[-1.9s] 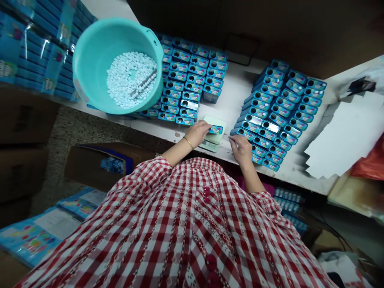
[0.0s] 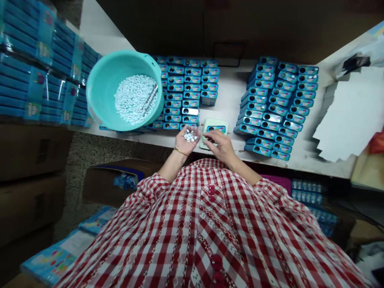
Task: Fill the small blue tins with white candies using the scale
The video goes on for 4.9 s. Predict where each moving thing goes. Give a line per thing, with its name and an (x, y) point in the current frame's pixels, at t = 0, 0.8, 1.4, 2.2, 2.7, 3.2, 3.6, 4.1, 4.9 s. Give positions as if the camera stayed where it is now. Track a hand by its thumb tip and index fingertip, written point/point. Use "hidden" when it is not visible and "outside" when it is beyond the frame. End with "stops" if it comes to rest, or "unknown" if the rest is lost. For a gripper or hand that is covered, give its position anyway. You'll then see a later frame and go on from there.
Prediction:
small blue tin: (216, 130) (216, 130) (216, 130) (216, 130) (216, 130) (216, 130) (216, 130) (215, 129) (207, 104)
handful of white candies: (190, 136) (196, 140) (186, 148) (195, 147) (190, 155) (195, 143) (186, 151) (189, 148) (183, 149)
left hand: (186, 126)/(190, 127) (194, 132)/(197, 129) (184, 141)/(185, 137) (193, 140)/(198, 137) (191, 148)/(197, 146) (195, 136)/(201, 133) (186, 144)/(189, 141) (190, 141)/(193, 140) (185, 143)/(185, 141)
right hand: (203, 142)/(199, 136) (213, 132)/(209, 131) (228, 128)/(225, 128) (205, 142)/(202, 140) (197, 157)/(193, 157) (212, 131)/(208, 131) (229, 126)/(226, 126) (220, 130)/(219, 125) (214, 104)/(212, 97)

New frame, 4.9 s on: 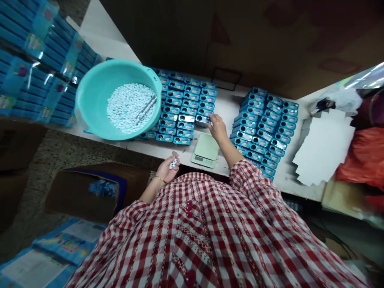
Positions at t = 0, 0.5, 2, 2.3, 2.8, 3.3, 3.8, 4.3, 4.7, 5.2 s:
small blue tin: hidden (236, 148) (210, 149) (210, 149) (208, 137) (204, 126) stops
small blue tin: (242, 142) (242, 142) (242, 142) (242, 142) (242, 142) (242, 142) (243, 142) (234, 155) (234, 162) (236, 162)
pale green digital scale: (205, 151) (205, 151) (205, 151) (205, 151) (205, 151) (206, 150) (221, 159) (228, 164) stops
handful of white candies: (174, 163) (182, 160) hidden hidden (181, 163) (190, 163) (198, 164) (205, 164) (201, 170) (197, 181)
left hand: (177, 157)/(177, 155) (185, 155)/(186, 153) (187, 172)/(191, 165) (189, 170)/(192, 164) (185, 157)/(185, 156) (197, 152)/(199, 146) (210, 158)/(212, 157) (208, 159)/(208, 158) (203, 165)/(208, 164) (201, 172)/(208, 172)
right hand: (209, 122)/(208, 115) (233, 153)/(232, 152) (188, 172)/(184, 171) (190, 172)/(185, 168) (211, 142)/(210, 133) (227, 140)/(225, 136) (238, 145)/(235, 141) (233, 157)/(228, 156) (227, 170)/(225, 164) (202, 183)/(199, 181)

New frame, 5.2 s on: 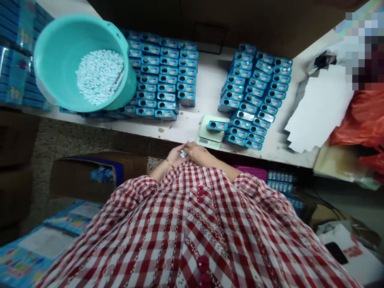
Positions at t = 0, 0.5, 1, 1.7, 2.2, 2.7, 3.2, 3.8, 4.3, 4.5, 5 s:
handful of white candies: (183, 154) (200, 136) (192, 135) (198, 129) (203, 129) (192, 133) (190, 133) hidden hidden hidden hidden
left hand: (186, 144)/(193, 144) (202, 128)/(208, 124) (194, 126)/(199, 123) (198, 116)/(204, 113) (203, 122)/(207, 118) (192, 127)/(195, 122) (190, 132)/(192, 122) (213, 127)/(218, 121) (211, 125)/(218, 120) (212, 123)/(215, 120) (201, 125)/(207, 125)
right hand: (187, 154)/(185, 153) (210, 130)/(204, 129) (210, 126)/(205, 124) (200, 129)/(194, 127) (212, 125)/(208, 124) (219, 123)/(213, 123) (225, 122)/(221, 122) (228, 127)/(223, 127) (233, 128)/(229, 128) stops

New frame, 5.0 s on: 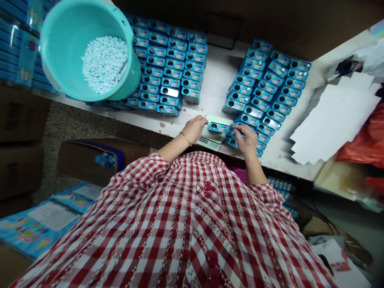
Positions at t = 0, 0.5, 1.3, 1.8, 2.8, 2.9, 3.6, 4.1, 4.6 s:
handful of white candies: hidden hidden hidden (109, 59) (171, 136) (174, 139) (193, 132) (181, 135) (183, 136)
left hand: (202, 126)/(208, 126) (206, 119)/(211, 117) (116, 61)/(91, 54) (117, 54)/(120, 64) (176, 126)/(183, 133) (177, 130)/(183, 137) (193, 125)/(194, 125) (180, 128)/(182, 128) (182, 129)/(183, 128)
right hand: (235, 130)/(231, 129) (239, 134)/(235, 133) (232, 152)/(230, 150) (228, 151)/(226, 149) (174, 140)/(170, 137) (176, 142)/(173, 142) (216, 128)/(212, 127) (228, 126)/(224, 125) (223, 128)/(220, 127)

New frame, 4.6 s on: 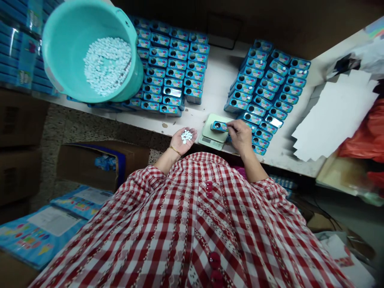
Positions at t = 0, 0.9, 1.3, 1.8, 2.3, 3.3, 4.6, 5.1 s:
handful of white candies: (187, 136) (184, 149) (197, 138) (191, 139) (191, 143) (200, 133) (201, 134) (189, 132)
left hand: (186, 129)/(187, 128) (187, 141)/(195, 138) (197, 131)/(200, 129) (191, 133)/(194, 131) (191, 136)/(195, 134) (201, 127)/(205, 125) (203, 127)/(209, 121) (189, 126)/(193, 119)
right hand: (228, 127)/(224, 126) (188, 151)/(186, 153) (212, 134)/(208, 134) (225, 124)/(221, 122) (201, 142)/(196, 140) (218, 128)/(213, 127) (207, 134)/(205, 131) (235, 120)/(232, 118)

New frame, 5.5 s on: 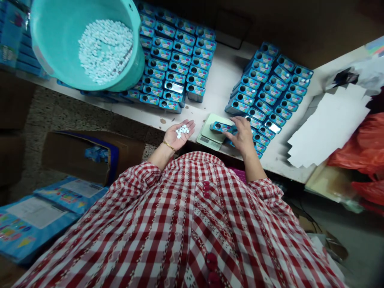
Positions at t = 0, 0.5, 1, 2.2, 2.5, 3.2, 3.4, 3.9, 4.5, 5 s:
small blue tin: (221, 127) (216, 121) (193, 98) stops
small blue tin: (241, 106) (241, 106) (233, 108) (217, 127) (217, 127) (217, 127) (217, 127) (219, 126) (198, 115) (190, 106)
handful of white candies: (182, 131) (172, 132) (171, 134) (179, 147) (179, 147) (189, 137) (184, 137) (173, 137) (171, 135) (173, 133)
left hand: (183, 125)/(187, 119) (172, 126)/(176, 119) (170, 128)/(175, 122) (182, 139)/(191, 136) (183, 139)/(191, 137) (191, 128)/(198, 126) (185, 129)/(192, 125) (173, 126)/(176, 128) stops
right hand: (224, 131)/(229, 119) (217, 125)/(218, 118) (224, 109)/(224, 105) (184, 147)/(181, 145) (185, 148)/(182, 147) (214, 128)/(211, 127) (220, 124)/(216, 123) (225, 130)/(225, 120) (201, 121)/(201, 113) (238, 102)/(238, 101)

